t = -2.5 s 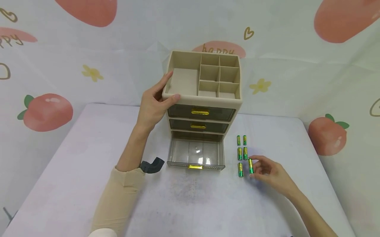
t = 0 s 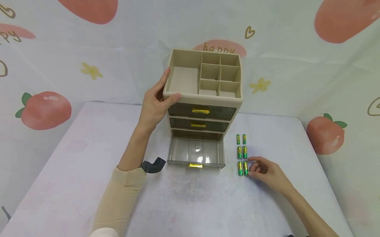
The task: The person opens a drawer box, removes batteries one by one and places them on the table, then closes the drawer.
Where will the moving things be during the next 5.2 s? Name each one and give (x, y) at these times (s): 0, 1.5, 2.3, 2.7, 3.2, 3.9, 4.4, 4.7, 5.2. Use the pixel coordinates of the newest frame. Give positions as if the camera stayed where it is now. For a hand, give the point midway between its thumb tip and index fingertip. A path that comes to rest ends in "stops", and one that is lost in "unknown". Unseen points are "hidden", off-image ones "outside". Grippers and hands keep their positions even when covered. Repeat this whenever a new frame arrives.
right hand: (248, 169) (225, 172) (207, 175) (201, 175) (197, 174) (194, 170) (193, 168) (194, 167) (193, 161)

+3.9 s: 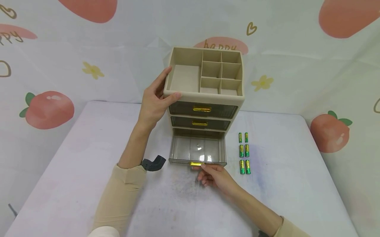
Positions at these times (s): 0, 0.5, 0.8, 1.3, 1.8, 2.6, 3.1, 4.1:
translucent drawer with gold handle: (198, 151) (198, 151) (198, 149) (197, 145) (198, 142) (198, 138) (198, 136) (198, 133)
right hand: (195, 169) (195, 167) (196, 165) (195, 160) (197, 156) (197, 147) (197, 142) (197, 136)

